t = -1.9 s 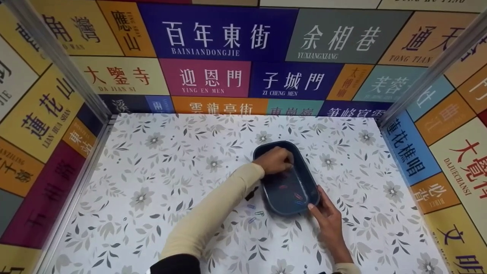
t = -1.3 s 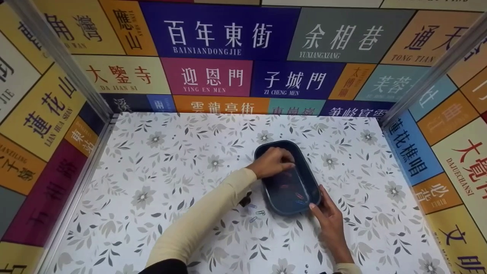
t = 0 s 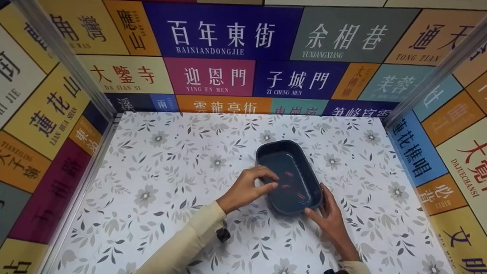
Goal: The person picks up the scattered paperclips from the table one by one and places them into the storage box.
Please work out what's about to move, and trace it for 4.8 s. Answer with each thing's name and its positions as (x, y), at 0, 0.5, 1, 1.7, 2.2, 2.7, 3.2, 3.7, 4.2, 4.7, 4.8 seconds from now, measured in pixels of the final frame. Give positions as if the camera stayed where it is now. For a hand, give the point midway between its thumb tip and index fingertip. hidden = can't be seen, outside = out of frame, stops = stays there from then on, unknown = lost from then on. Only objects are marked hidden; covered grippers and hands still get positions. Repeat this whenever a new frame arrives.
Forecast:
left hand: (283, 179) (276, 186) (268, 191) (263, 198) (262, 201) stops

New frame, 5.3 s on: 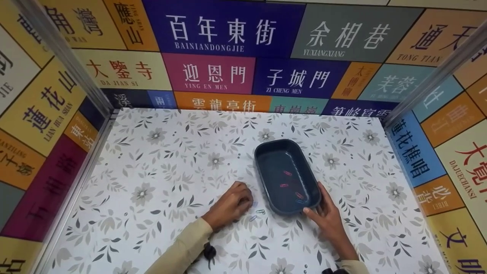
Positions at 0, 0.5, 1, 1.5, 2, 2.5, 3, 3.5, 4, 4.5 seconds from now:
blue paperclip: (254, 203) (260, 194) (266, 189) (274, 184) (282, 179) (288, 177) (290, 180) (292, 182) (291, 186) (290, 187)
left hand: (257, 199) (263, 191) (268, 185) (275, 181) (284, 176) (290, 173) (292, 175) (294, 176) (292, 181) (292, 182)

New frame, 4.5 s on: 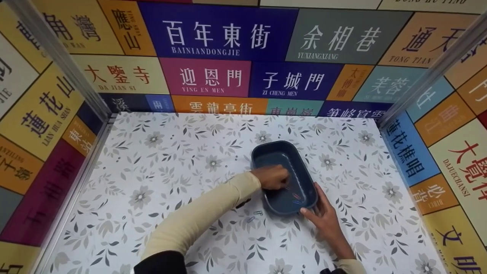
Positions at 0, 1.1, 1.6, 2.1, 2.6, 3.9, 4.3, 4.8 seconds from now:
left hand: (289, 183) (289, 177) (289, 171) (284, 176) (279, 177) (245, 185) (235, 188) (226, 191)

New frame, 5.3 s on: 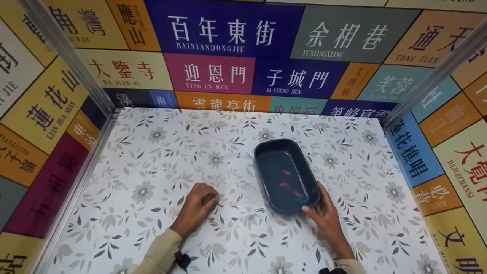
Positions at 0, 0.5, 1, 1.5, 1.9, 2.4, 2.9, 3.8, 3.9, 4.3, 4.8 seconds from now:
dark green paperclip: (219, 204) (219, 204) (219, 204) (219, 204) (220, 204) (225, 199) (231, 196) (246, 191) (248, 191) (254, 188) (259, 184)
left hand: (224, 193) (222, 199) (221, 199) (221, 200) (223, 199) (227, 195) (233, 193) (249, 188) (251, 187) (257, 185) (261, 181)

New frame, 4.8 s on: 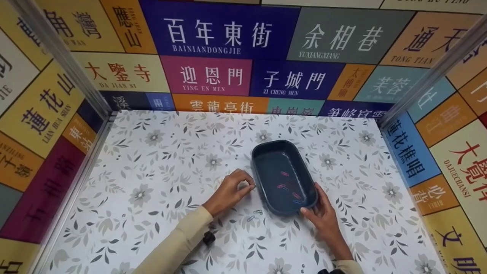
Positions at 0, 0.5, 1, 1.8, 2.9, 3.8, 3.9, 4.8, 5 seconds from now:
dark green paperclip: (257, 186) (263, 182) (269, 178) (282, 176) (292, 187) hidden hidden hidden hidden
left hand: (259, 183) (265, 178) (271, 175) (284, 172) (295, 182) (298, 174) (298, 173) (293, 172) (292, 171)

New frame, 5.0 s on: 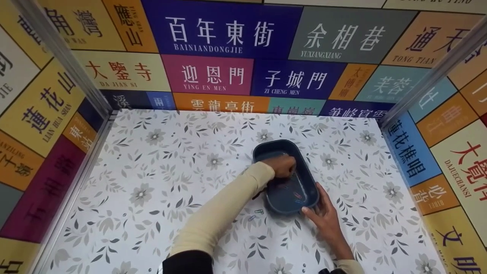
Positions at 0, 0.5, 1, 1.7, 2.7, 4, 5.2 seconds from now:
left hand: (293, 171) (298, 166) (300, 162) (294, 163) (284, 181) (268, 209) (257, 216)

